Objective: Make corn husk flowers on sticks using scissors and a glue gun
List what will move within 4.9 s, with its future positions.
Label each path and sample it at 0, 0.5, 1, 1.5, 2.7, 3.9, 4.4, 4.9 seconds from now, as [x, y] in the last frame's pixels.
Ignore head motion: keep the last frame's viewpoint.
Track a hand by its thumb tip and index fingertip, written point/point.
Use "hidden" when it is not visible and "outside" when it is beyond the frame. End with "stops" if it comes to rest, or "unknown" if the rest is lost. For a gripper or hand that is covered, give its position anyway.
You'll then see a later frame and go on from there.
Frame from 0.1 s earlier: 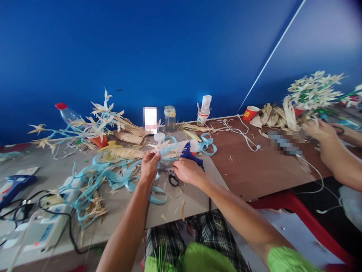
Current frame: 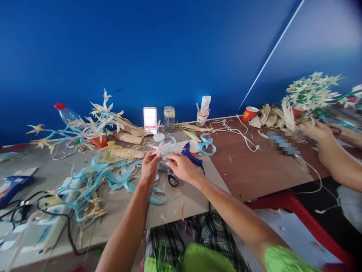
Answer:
small corn husk flower on a stick: [158, 150] [167, 149] [171, 139] [168, 121] [159, 126] [163, 128] stops
thin wire stem: hidden hidden [168, 157] [161, 152] [158, 152] [160, 153] [163, 152] [165, 155]
left hand: [161, 155]/[158, 154] [168, 158]/[167, 156] [166, 156]/[165, 160] [146, 151]/[151, 160] [154, 153]/[157, 157] [155, 153]/[158, 156] [160, 154]/[161, 152] [165, 158]/[169, 155]
right hand: [168, 162]/[166, 160] [168, 154]/[167, 157] [170, 144]/[172, 150] [167, 126]/[167, 128] [161, 130]/[161, 130] [165, 152]/[164, 151] stops

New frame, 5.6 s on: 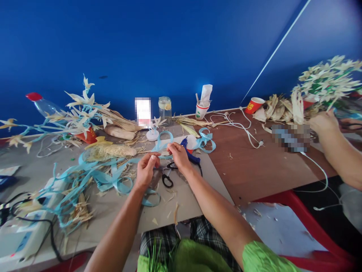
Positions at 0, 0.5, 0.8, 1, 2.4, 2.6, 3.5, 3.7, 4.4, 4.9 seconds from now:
thin wire stem: [162, 155] [162, 153] [162, 152] [160, 152] [156, 151] [157, 146] hidden hidden hidden hidden
pale flat corn husk piece: hidden hidden hidden hidden hidden hidden [156, 142] [149, 149] [160, 154] [150, 151]
left hand: [155, 156]/[160, 156] [157, 155]/[160, 157] [157, 155]/[157, 161] [157, 155]/[158, 159] [138, 153]/[143, 152] [131, 153]/[127, 145] [143, 151]/[150, 151] [148, 152]/[152, 149] [157, 155]/[155, 156] [148, 151]/[146, 155]
right hand: [169, 144]/[169, 151] [167, 146]/[168, 152] [169, 147]/[171, 147] [165, 149]/[167, 150] [170, 146]/[171, 150] [173, 142]/[173, 144] [164, 144]/[163, 146] [154, 158]/[154, 159] [163, 148]/[167, 156] [166, 145]/[168, 151]

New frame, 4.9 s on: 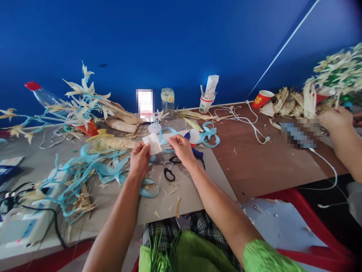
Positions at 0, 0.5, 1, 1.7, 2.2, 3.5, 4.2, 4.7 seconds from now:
pale flat corn husk piece: [152, 144] [151, 142] [154, 143] [158, 146] [158, 147] [149, 143] [147, 143] [147, 149]
left hand: [150, 144]/[148, 148] [148, 143]/[146, 146] [152, 143]/[149, 146] [161, 149]/[158, 151] [161, 151]/[161, 153] [147, 143]/[147, 148] [142, 142]/[143, 147] [152, 148]/[153, 147]
right hand: [169, 138]/[170, 145] [170, 143]/[166, 145] [168, 138]/[170, 145] [162, 144]/[162, 149] [161, 147]/[161, 151] [176, 135]/[175, 143] [172, 145]/[167, 149] [169, 173]/[172, 165]

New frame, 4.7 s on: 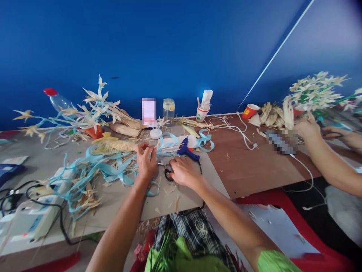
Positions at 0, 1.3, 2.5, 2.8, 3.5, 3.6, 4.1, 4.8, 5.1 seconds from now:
black-handled scissors: [168, 170] [153, 159] [149, 160] [153, 159] [161, 152] [166, 145] [169, 146] [160, 157] [161, 160]
pale flat corn husk piece: [150, 150] [145, 144] [138, 150] [140, 149] [146, 149] [145, 148] [162, 146] [141, 140] [138, 139]
left hand: [155, 150]/[155, 149] [142, 145]/[145, 143] [143, 147]/[142, 147] [146, 148]/[144, 148] [151, 148]/[148, 145] [150, 147]/[149, 147] [158, 149]/[158, 152] [145, 144]/[142, 148] [141, 144]/[137, 147]
right hand: [169, 173]/[171, 166] [159, 152]/[155, 153] [160, 134]/[162, 124] [158, 159]/[157, 155] [161, 159]/[159, 149] [166, 150]/[162, 143] [162, 150]/[164, 144] [157, 161]/[158, 158] [156, 163]/[157, 163]

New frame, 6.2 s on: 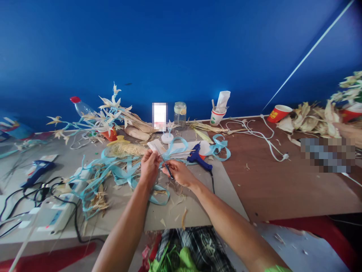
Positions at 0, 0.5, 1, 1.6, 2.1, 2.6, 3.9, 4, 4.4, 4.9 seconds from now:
black-handled scissors: [167, 167] [167, 167] [168, 167] [167, 168] [167, 167] [169, 165] [181, 153] [183, 152] [185, 151] [172, 159]
pale flat corn husk piece: [157, 147] [156, 146] [156, 146] [155, 146] [156, 146] [161, 150] [175, 158] [176, 157] [177, 156] [160, 147]
left hand: [158, 151]/[154, 153] [158, 151]/[154, 153] [158, 152]/[154, 153] [157, 151]/[153, 153] [156, 151]/[153, 153] [162, 153]/[159, 158] [174, 160]/[172, 161] [173, 159]/[171, 160] [174, 162]/[173, 163] [162, 153]/[160, 154]
right hand: [162, 170]/[162, 169] [162, 170]/[161, 171] [162, 171]/[162, 171] [162, 172]/[162, 170] [162, 171]/[161, 169] [164, 168]/[162, 167] [176, 154]/[178, 148] [177, 153]/[179, 148] [180, 151]/[182, 144] [168, 163]/[168, 156]

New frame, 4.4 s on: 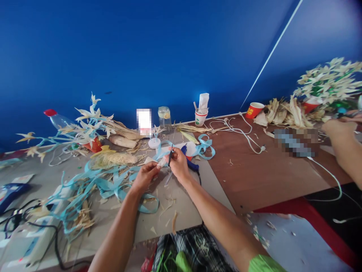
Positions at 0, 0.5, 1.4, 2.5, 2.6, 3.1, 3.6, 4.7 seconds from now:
black-handled scissors: [171, 155] [158, 165] [153, 170] [154, 170] [154, 169] [155, 168] [156, 167] [167, 158]
pale flat corn husk piece: [163, 162] [145, 154] [145, 155] [147, 155] [147, 155] [149, 156] [149, 156] [156, 162]
left hand: [161, 167]/[160, 169] [148, 160]/[147, 161] [149, 160]/[148, 164] [150, 161]/[149, 165] stops
right hand: [165, 156]/[168, 149] [154, 170]/[155, 162] [152, 175]/[152, 171] [151, 174]/[151, 170] [151, 173]/[152, 170] [151, 172]/[153, 169] [153, 170]/[154, 170] [161, 160]/[164, 153]

